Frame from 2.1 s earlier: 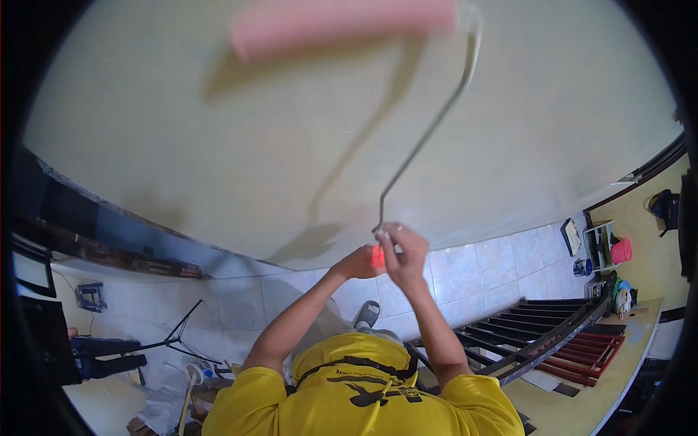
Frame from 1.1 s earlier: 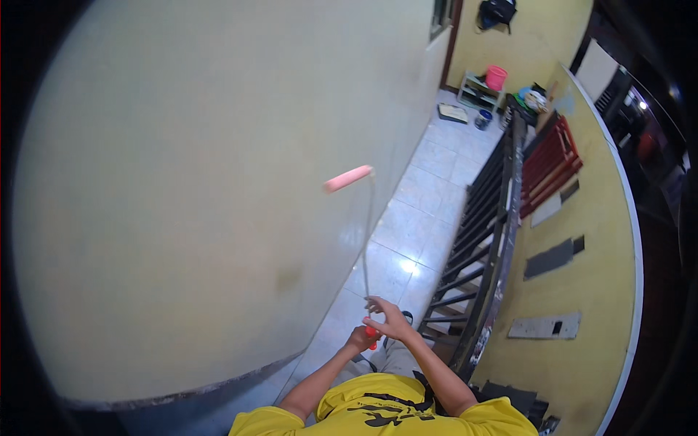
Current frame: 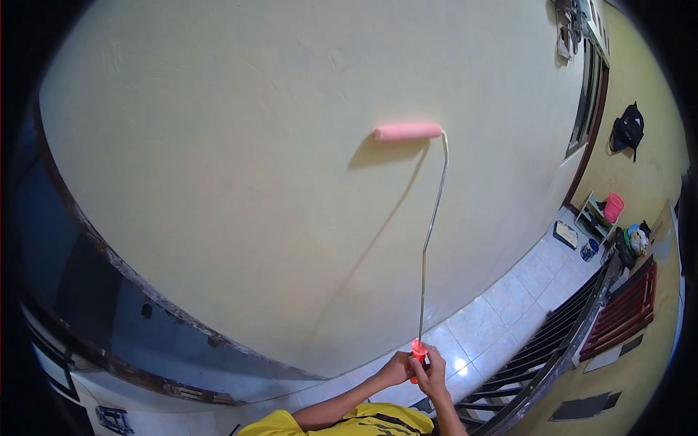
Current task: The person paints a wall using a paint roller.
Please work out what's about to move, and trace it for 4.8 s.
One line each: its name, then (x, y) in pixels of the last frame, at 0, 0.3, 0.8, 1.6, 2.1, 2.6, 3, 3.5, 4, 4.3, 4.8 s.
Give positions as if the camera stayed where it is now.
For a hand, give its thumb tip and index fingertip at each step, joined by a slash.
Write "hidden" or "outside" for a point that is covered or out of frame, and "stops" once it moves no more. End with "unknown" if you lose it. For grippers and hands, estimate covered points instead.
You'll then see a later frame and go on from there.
long-handled pink paint roller: (426, 242) (424, 223) (393, 156) (405, 191) (402, 239) (260, 180) (310, 263) (278, 194) (370, 299) (354, 254) (473, 157)
left hand: (420, 368)/(420, 364) (412, 364)/(414, 355) (409, 365)/(409, 350) (418, 388)/(411, 386) (382, 385)/(378, 383) (346, 392)/(342, 389) (316, 411)/(315, 411) (309, 407)/(312, 408) (321, 416)/(323, 414) (331, 423)/(334, 422) (311, 403)/(314, 404)
right hand: (412, 359)/(419, 345) (407, 349)/(414, 335) (400, 331)/(402, 314) (425, 335)/(423, 320) (413, 352)/(409, 354) (328, 351)/(327, 353) (331, 354)/(333, 362) (335, 341)/(335, 350) (371, 386)/(367, 393) (358, 390)/(359, 391) (360, 383)/(347, 373)

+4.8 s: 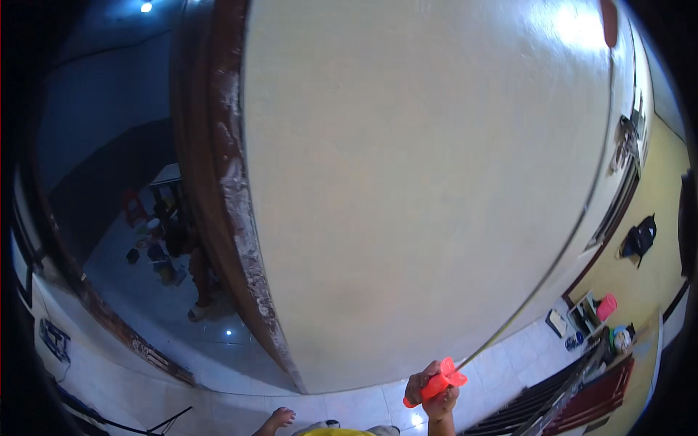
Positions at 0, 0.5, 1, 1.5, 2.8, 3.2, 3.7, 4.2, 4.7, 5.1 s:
long-handled pink paint roller: (578, 226) (423, 195) (406, 225) (399, 219) (362, 212) (358, 156) (346, 171) (372, 173) (401, 164) (390, 165)
left hand: (295, 413)/(297, 414) (346, 380)/(356, 376) (381, 411)/(384, 377) (390, 404)/(390, 375) (366, 376)/(356, 361) (354, 393)/(326, 360) (346, 373)/(319, 351) (354, 359)/(327, 341) (368, 349)/(333, 328) (367, 350)/(336, 330)
right hand: (454, 384)/(425, 380) (391, 369)/(378, 377) (383, 383)/(375, 387) (386, 385)/(380, 380) (357, 368)/(350, 367) (358, 362)/(336, 374) (346, 340)/(326, 349) (364, 330)/(341, 344) (376, 318)/(355, 341) (377, 327)/(352, 338)

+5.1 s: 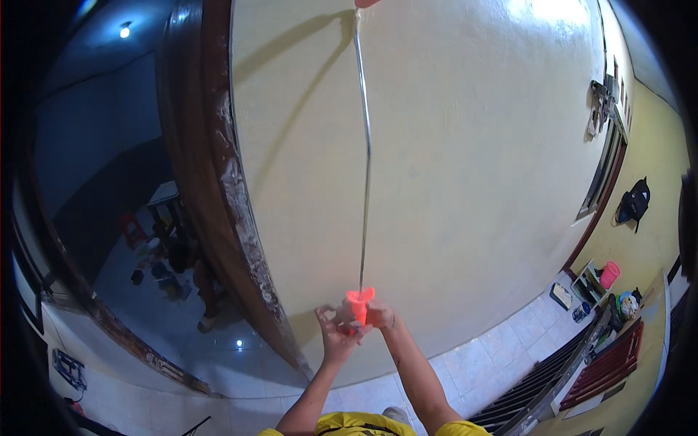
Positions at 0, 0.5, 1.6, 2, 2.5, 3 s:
long-handled pink paint roller: (369, 153) (345, 136) (353, 113) (360, 255) (516, 272) (574, 320)
left hand: (368, 326)/(337, 311) (353, 329)/(352, 313) (389, 323)/(384, 310) (396, 369)/(398, 368) (484, 364)/(479, 372) (531, 357)/(527, 362)
right hand: (373, 300)/(352, 315) (362, 302)/(350, 308) (387, 296)/(382, 310) (396, 379)/(395, 378) (487, 363)/(485, 362) (532, 349)/(530, 354)

